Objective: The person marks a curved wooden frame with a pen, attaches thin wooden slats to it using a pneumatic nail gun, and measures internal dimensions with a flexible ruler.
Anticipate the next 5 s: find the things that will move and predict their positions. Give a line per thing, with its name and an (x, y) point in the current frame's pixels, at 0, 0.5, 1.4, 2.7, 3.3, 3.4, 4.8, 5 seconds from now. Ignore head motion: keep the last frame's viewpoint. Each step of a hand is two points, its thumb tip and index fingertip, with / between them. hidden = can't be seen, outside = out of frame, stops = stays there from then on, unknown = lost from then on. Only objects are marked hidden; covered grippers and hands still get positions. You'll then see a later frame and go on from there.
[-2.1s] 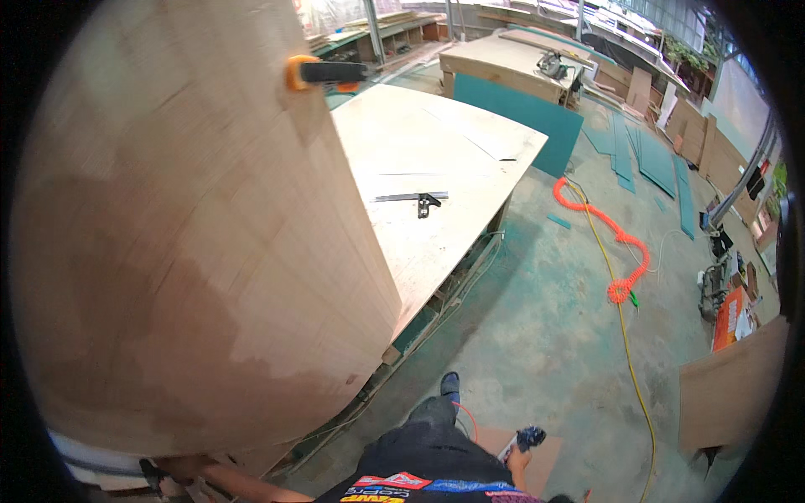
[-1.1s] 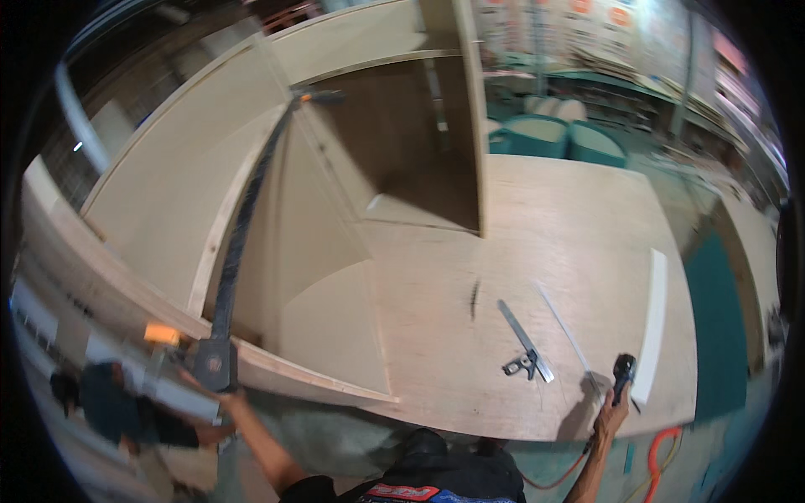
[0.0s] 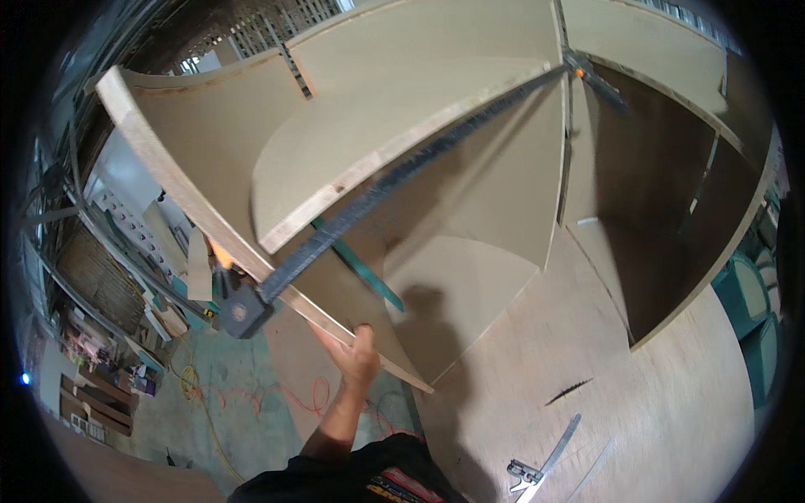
teal wooden slat: (358, 267) (358, 267) (354, 229) (320, 230) (340, 256) (349, 258) (469, 337) (464, 342)
curved plywood cabinet frame: (352, 201) (369, 208) (327, 231) (324, 221) (351, 204) (357, 202) (377, 195) (379, 186)
thin orange air hose: (296, 400) (364, 414) (384, 424) stops
left hand: (362, 322)/(320, 297) (350, 315)/(300, 288) (355, 318)/(353, 322) (339, 341)/(337, 350) (312, 339)/(316, 341) (308, 338)/(313, 339) (364, 310)/(317, 280) (366, 311)/(313, 276)
right hand: outside outside (385, 271)/(399, 248) (409, 302)/(408, 283) (414, 324)/(418, 313) (416, 326)/(422, 317) (474, 413)/(493, 396) (473, 415)/(487, 392)

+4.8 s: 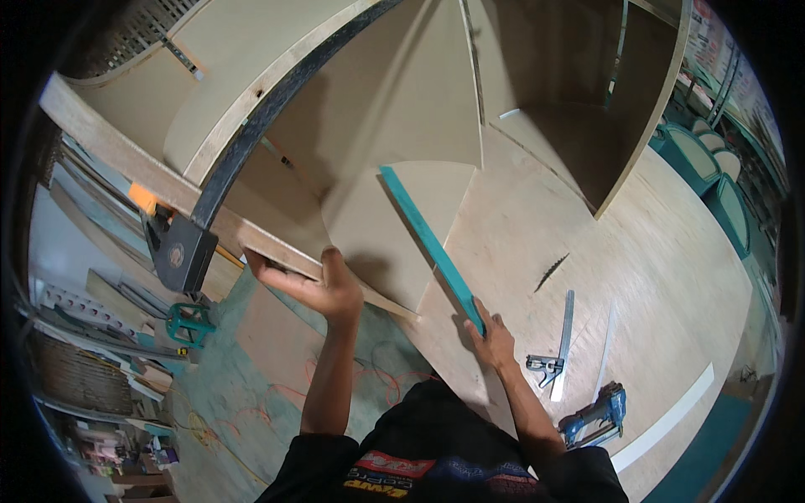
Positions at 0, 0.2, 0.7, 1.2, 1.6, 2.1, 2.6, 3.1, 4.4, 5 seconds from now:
teal wooden slat: (434, 248) (429, 257) (432, 267) (495, 314) (486, 325) (477, 330) (471, 332) (474, 342) (493, 347) (663, 441)
curved plywood cabinet frame: (289, 145) (291, 133) (299, 138) (328, 108) (343, 76) (352, 94) stops
left hand: (318, 252)/(258, 240) (321, 252)/(251, 237) (328, 252)/(246, 237) (322, 248)/(253, 238) (359, 271)/(287, 246) (385, 355)/(374, 314) (399, 387)/(409, 365) (415, 405)/(428, 389) (436, 404)/(448, 385) (385, 385)/(390, 366)
right hand: (470, 325)/(480, 301) (468, 328)/(472, 301) (462, 340)/(470, 311) (481, 390)/(505, 376) (469, 389)/(494, 379) (454, 395)/(480, 388) (448, 400)/(479, 393) (448, 406)/(475, 399) (458, 407)/(484, 394) (599, 465)/(612, 473)

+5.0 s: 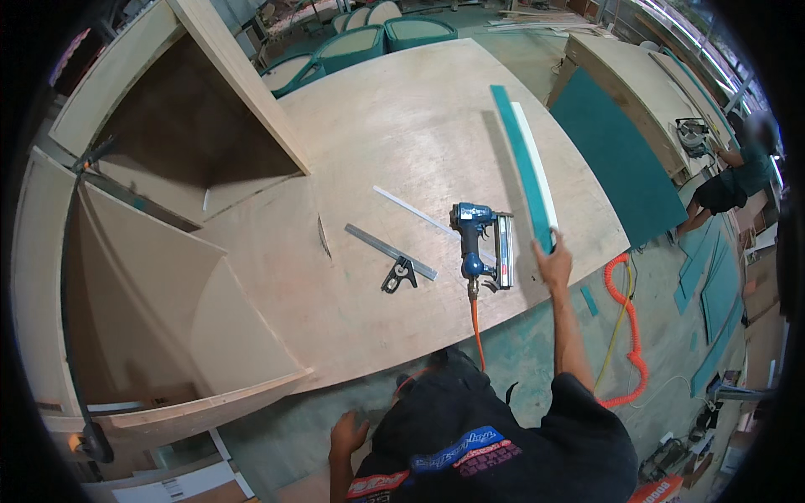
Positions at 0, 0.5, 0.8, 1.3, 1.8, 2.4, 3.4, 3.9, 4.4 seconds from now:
teal wooden slat: (527, 169) (542, 166) (544, 186) stops
combination square with black head: (398, 262) (398, 262) (398, 262) (398, 262) (398, 262) (409, 257) (404, 338) (395, 373) (379, 479)
thin flexible steel ruler: (415, 211) (415, 211) (415, 211) (388, 224) (468, 238) hidden hidden hidden hidden
left hand: (368, 423)/(354, 412) (364, 419)/(353, 409) (384, 408)/(372, 399) (381, 425)/(368, 420) (385, 378)/(376, 368) (424, 284)/(399, 259) (428, 357)/(399, 336) (423, 387)/(392, 371) (395, 470)/(374, 472)
right hand: (535, 243)/(552, 230) (545, 232)/(560, 222) (441, 238)/(444, 224) (415, 235)/(415, 230) (471, 255)/(473, 246) (526, 380)/(530, 374) (529, 252)/(535, 242) (543, 257)/(549, 252) (508, 272)/(510, 254)

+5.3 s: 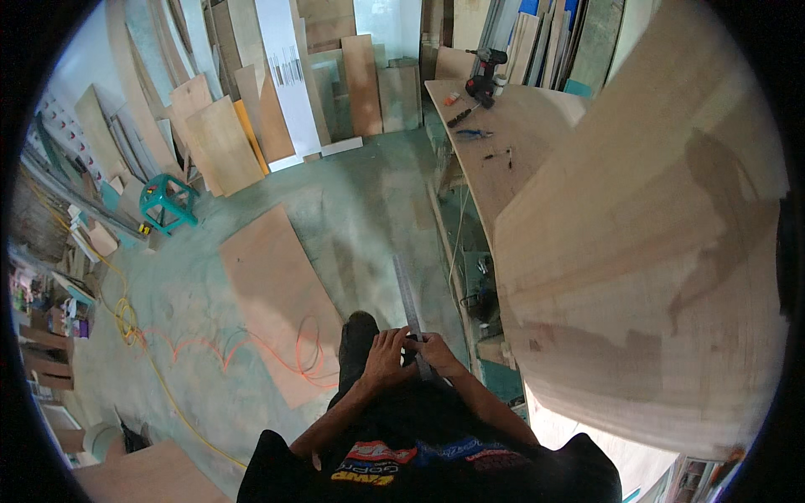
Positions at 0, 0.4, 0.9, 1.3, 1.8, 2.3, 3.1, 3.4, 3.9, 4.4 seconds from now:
combination square with black head: (411, 329) (408, 229) (446, 170) (521, 132) (515, 109) stops
curved plywood cabinet frame: (642, 264) (642, 264) (642, 264) (642, 264) (642, 264) (642, 264) (642, 264) (642, 264) (642, 264) (690, 282)
left hand: (413, 363)/(405, 326) (403, 262)/(408, 229) (356, 185)/(352, 170) (352, 182)/(348, 175) (387, 142)/(380, 143) (388, 144)/(386, 144) (394, 162)/(397, 160) (390, 190)/(394, 188) (435, 237)/(446, 237) (571, 163)/(570, 151)
right hand: (404, 340)/(402, 346) (400, 244)/(400, 253) (438, 177)/(440, 192) (514, 142)/(517, 149) (501, 112)/(510, 115) (495, 135)/(506, 141) (340, 237)/(341, 242) (288, 217)/(283, 218) (265, 291)/(269, 289) (293, 299)/(291, 300)

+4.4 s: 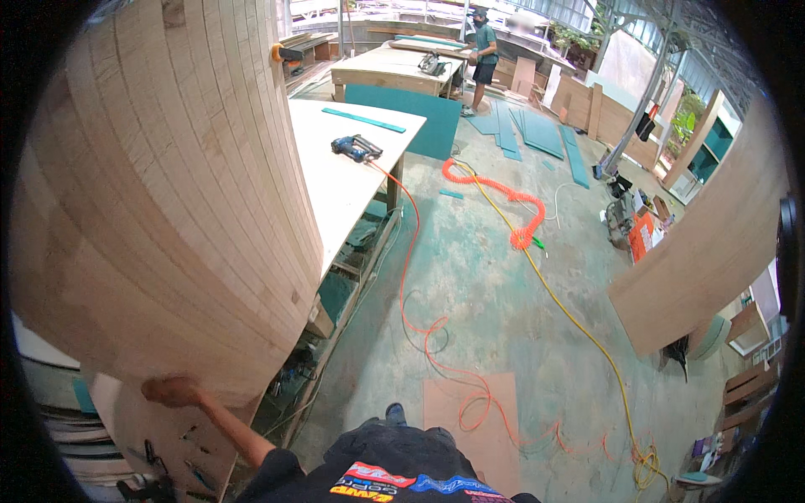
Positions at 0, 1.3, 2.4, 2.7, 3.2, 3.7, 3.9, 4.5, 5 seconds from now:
curved plywood cabinet frame: (170, 201) (111, 229) (101, 308) (89, 327) (96, 359) (117, 394) stops
long black and orange bar clamp: (292, 53) (292, 53) (292, 53) (292, 53) (292, 53) (110, 209) (100, 250) (111, 202) (117, 178)
left hand: (152, 375)/(143, 381) (161, 324)/(149, 344) (138, 393)/(128, 407) (129, 421)/(120, 429) (127, 458)/(116, 457) (108, 266)/(61, 329) (92, 288)/(64, 325) (86, 313)/(74, 331) (81, 313)/(67, 341)
right hand: (459, 469)/(461, 469) (306, 223)/(306, 246) (283, 312)/(283, 333) (262, 340)/(259, 361) (256, 384)/(251, 394) (183, 214)/(181, 220) (158, 117)/(159, 103) (138, 130)/(131, 117) (142, 127)/(132, 118)

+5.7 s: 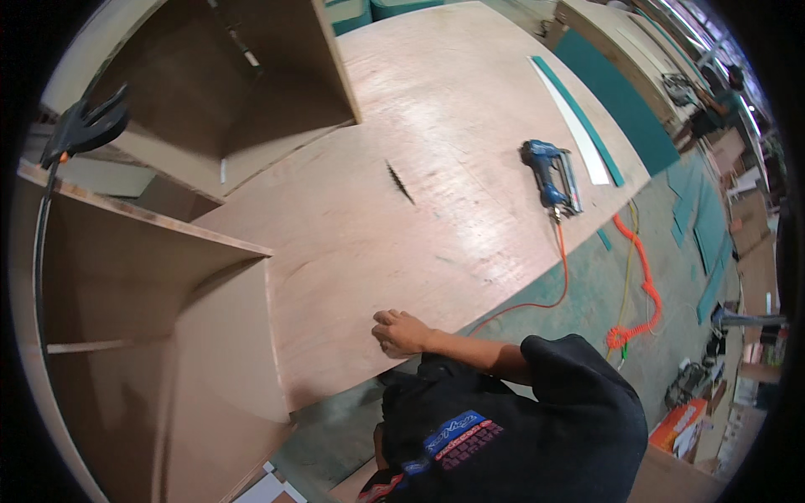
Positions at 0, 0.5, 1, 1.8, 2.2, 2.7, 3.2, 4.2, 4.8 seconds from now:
left hand: (372, 422)/(376, 423) (350, 421)/(354, 419) (507, 453)/(513, 448) (453, 496)/(453, 495) (486, 477)/(492, 471) outside outside outside outside
right hand: (388, 343)/(379, 330) (398, 335)/(386, 320) (406, 395)/(401, 390) (378, 449)/(373, 442) (368, 494)/(368, 489) (383, 497)/(383, 493) outside outside outside

